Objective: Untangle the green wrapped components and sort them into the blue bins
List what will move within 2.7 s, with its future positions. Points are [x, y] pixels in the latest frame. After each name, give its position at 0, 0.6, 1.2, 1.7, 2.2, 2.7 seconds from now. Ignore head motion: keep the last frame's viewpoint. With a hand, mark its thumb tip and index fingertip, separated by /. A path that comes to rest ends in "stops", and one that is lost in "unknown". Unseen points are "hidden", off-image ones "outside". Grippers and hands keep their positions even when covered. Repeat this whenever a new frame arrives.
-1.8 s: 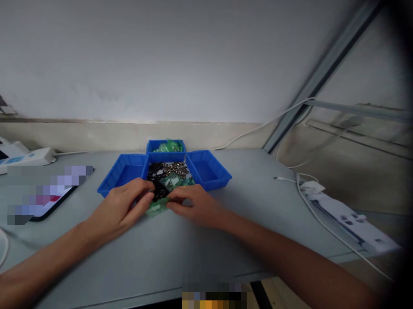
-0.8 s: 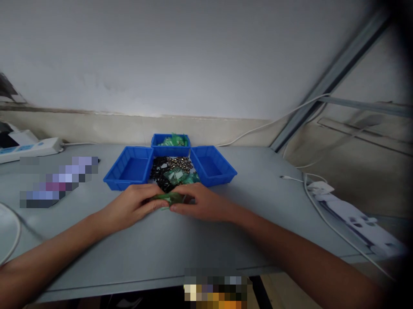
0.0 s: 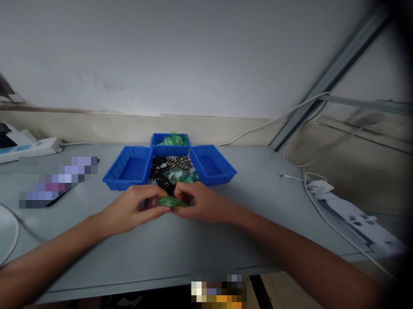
green plastic-wrapped component strip: [170, 203] [169, 197] [167, 193] [170, 191] [170, 187] [173, 205]
left hand: [168, 207]/[168, 204] [165, 202]/[157, 201] [166, 198]/[158, 197] [163, 194]/[161, 196] [163, 190]/[162, 185] [166, 199]/[166, 200]
right hand: [175, 212]/[184, 205] [173, 206]/[178, 203] [174, 198]/[184, 201] [175, 197]/[183, 198] [175, 193]/[185, 196] [173, 215]/[187, 212]

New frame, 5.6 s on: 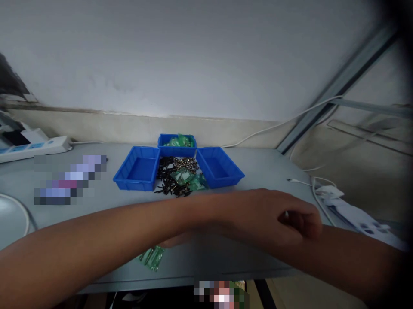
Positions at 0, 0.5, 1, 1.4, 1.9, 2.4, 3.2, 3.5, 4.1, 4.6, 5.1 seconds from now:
green plastic-wrapped component strip: hidden hidden [172, 226] [180, 213] [181, 207] [183, 205] [189, 205] [186, 208] [184, 205] [185, 201] [183, 201]
left hand: [297, 234]/[316, 239] [320, 247]/[334, 245] [205, 183]/[214, 188] [182, 207]/[173, 210] [178, 205]/[181, 205] [179, 208]/[180, 199] [180, 221]/[185, 197] [178, 212]/[185, 196] [177, 207]/[169, 211] [178, 202]/[177, 200] [179, 211]/[174, 170]

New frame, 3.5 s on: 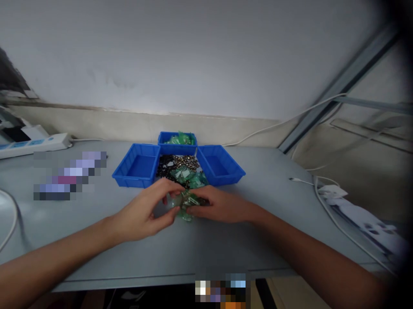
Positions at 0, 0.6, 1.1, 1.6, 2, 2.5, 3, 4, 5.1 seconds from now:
green plastic-wrapped component strip: [185, 205] [183, 202] [184, 197] [182, 198] [181, 202] [187, 204] [181, 201] [182, 201] [183, 194]
left hand: [177, 208]/[185, 193] [177, 204]/[168, 208] [177, 199]/[176, 197] [178, 208]/[174, 167] [179, 214]/[182, 201] [179, 213]/[174, 212] [179, 215]/[175, 215] [178, 201]/[173, 207] [177, 201]/[167, 211]
right hand: [188, 213]/[189, 213] [188, 205]/[190, 201] [190, 198]/[195, 198] [190, 205]/[200, 202] [189, 210]/[199, 206] [200, 217]/[212, 217] [183, 218]/[185, 209] [188, 200]/[198, 201] [188, 201]/[198, 202]

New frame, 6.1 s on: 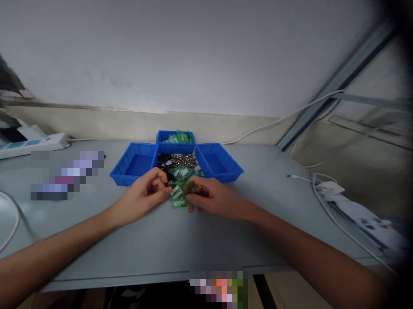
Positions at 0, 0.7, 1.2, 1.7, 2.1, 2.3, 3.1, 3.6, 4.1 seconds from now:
green plastic-wrapped component strip: [179, 196] [180, 191] [175, 191] [180, 192] [180, 193] [181, 193] [178, 189] [180, 187] [179, 191]
left hand: [172, 189]/[168, 188] [172, 189]/[171, 192] [173, 195]/[170, 189] [172, 194]/[175, 182] [171, 192]/[172, 193] [166, 193]/[176, 188] [175, 190]/[171, 191] [168, 194]/[177, 185] [179, 204]/[180, 201]
right hand: [187, 199]/[187, 199] [200, 186]/[188, 188] [183, 201]/[179, 192] [186, 194]/[189, 201] [187, 192]/[186, 170] [193, 185]/[183, 185] [186, 195]/[194, 188] [189, 188]/[185, 185] [183, 193]/[185, 191]

